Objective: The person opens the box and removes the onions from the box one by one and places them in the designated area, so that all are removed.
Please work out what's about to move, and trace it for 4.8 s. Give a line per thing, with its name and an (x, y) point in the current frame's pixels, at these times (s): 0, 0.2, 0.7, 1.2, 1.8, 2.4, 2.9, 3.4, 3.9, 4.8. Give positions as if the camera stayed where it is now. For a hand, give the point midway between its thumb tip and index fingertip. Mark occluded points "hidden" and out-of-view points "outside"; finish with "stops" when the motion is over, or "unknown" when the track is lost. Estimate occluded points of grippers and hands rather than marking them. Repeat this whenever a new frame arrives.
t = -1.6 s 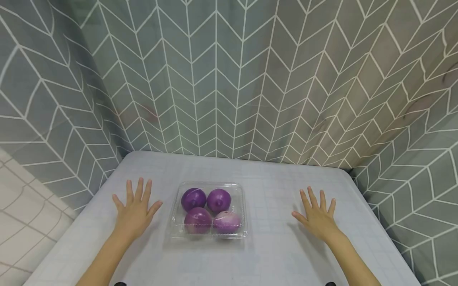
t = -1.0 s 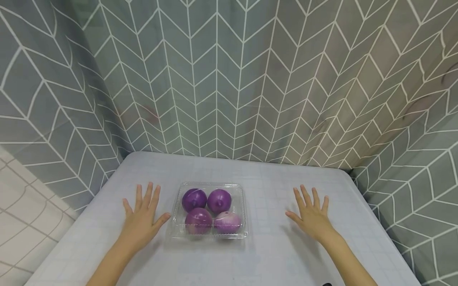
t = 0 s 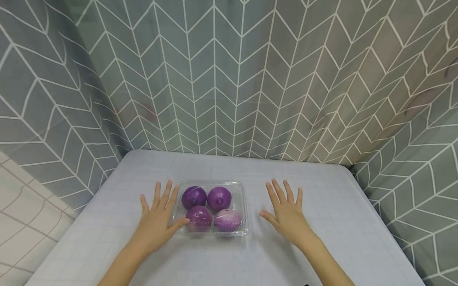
left hand: (180, 205) (186, 207) (207, 218) (216, 222) (220, 226) (220, 225) (221, 225) (237, 223) (238, 223) (238, 227)
right hand: (262, 200) (257, 202) (244, 218) (243, 225) (243, 230) stops

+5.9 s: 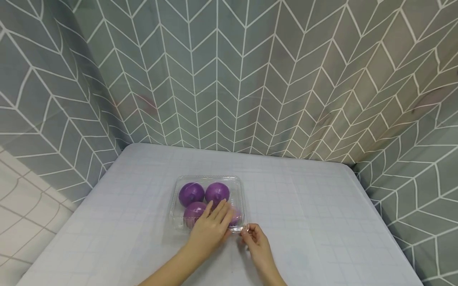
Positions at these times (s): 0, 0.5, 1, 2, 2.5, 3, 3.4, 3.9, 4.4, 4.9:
left hand: (230, 223) (204, 218) (197, 213) (168, 221) (168, 223) (167, 222) (158, 217) (155, 206) (168, 208) (176, 213)
right hand: (241, 231) (241, 231) (250, 222) (241, 223) (240, 226) (242, 228) (248, 229) (255, 228) (251, 217) (236, 211)

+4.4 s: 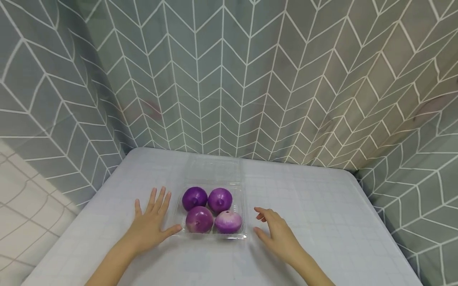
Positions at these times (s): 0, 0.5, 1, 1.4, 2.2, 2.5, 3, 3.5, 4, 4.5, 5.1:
pale pink onion: (228, 222) (228, 222) (228, 222) (228, 222) (227, 220) (226, 219) (235, 214) (251, 209) (267, 204) (278, 199) (273, 199)
left hand: (172, 211) (180, 216) (181, 217) unknown
right hand: (254, 222) (239, 215) (232, 211) (228, 213) (224, 227) (223, 227) (230, 220) (248, 212) (264, 206) (275, 200) (271, 201)

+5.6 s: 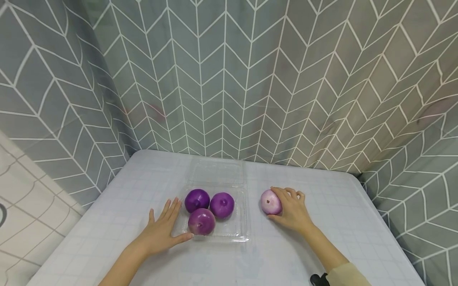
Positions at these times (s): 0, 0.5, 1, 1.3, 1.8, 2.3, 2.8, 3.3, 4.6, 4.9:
bright purple onion: (222, 205) (222, 205) (222, 205) (222, 205) (222, 205) (222, 205) (222, 205) (222, 205) (233, 203) (239, 206)
right hand: (269, 205) (268, 207) (267, 207) (265, 203) (251, 204) (234, 207) (220, 211) (219, 209) (232, 207) (238, 210)

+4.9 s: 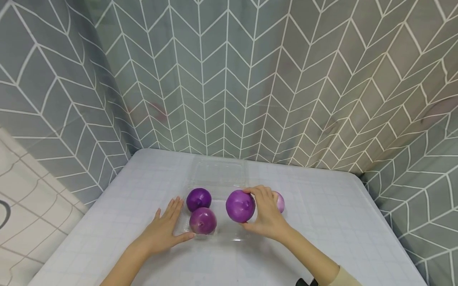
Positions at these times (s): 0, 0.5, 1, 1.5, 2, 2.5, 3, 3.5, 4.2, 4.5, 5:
bright purple onion: (240, 206) (258, 206) (269, 209) (274, 220) (273, 230) (275, 230) (276, 225) stops
right hand: (240, 210) (259, 211) (271, 214) (276, 225) (274, 237) (272, 236) (272, 227) (259, 220) (230, 212) (220, 211) (208, 213)

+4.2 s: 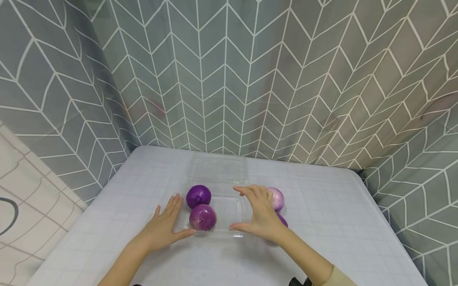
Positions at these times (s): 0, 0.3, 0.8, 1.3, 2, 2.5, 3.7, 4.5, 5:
reddish-purple onion: (203, 218) (203, 218) (203, 218) (203, 218) (211, 216) (221, 208) (273, 202) (297, 198) (298, 204)
right hand: (230, 210) (220, 209) (208, 211) (202, 218) (208, 218) (220, 211) (273, 206) (297, 202) (299, 206)

